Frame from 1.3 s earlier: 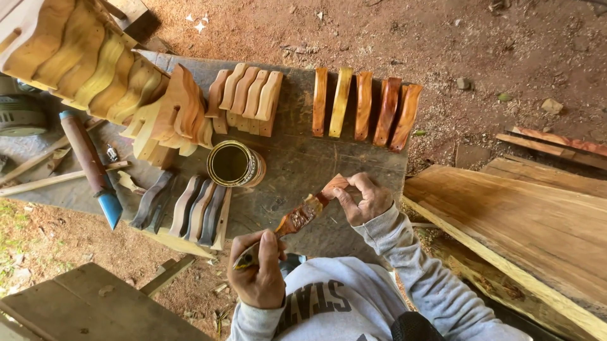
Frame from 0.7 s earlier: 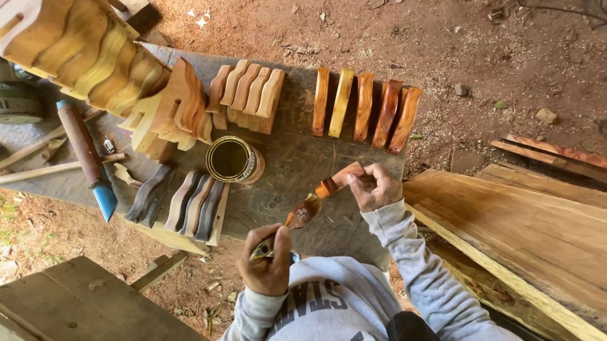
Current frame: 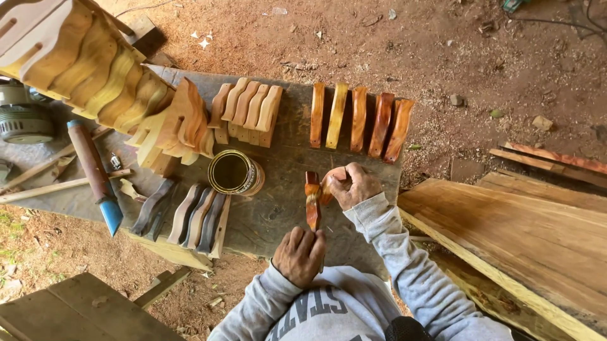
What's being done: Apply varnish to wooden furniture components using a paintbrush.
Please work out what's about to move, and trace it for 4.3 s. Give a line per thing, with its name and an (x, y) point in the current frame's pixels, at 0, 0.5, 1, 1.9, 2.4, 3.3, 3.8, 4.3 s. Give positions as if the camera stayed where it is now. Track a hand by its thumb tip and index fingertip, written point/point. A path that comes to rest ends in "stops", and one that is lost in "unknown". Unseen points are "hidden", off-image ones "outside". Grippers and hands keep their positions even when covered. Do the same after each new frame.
varnish-stained paintbrush: (313, 216) (311, 213) (313, 222) (289, 219) (244, 198) (213, 166) (201, 164) (216, 188)
curved reddish-orange wooden piece: (324, 189) (327, 186) (332, 183) (343, 217) (343, 234) (278, 202) (266, 189) (271, 189)
left hand: (320, 240)/(323, 232) (315, 239)/(320, 229) (315, 247)/(320, 235) (286, 219)/(284, 217) (245, 201)/(241, 200) (210, 160)/(204, 159) (198, 157)/(191, 157) (222, 192)/(226, 189)
right hand: (331, 178)/(345, 178) (335, 178)/(344, 176) (342, 176)/(343, 177) (359, 231)/(355, 224) (362, 242)/(351, 229) (296, 226)/(288, 210) (283, 214)/(280, 200) (288, 211)/(281, 194)

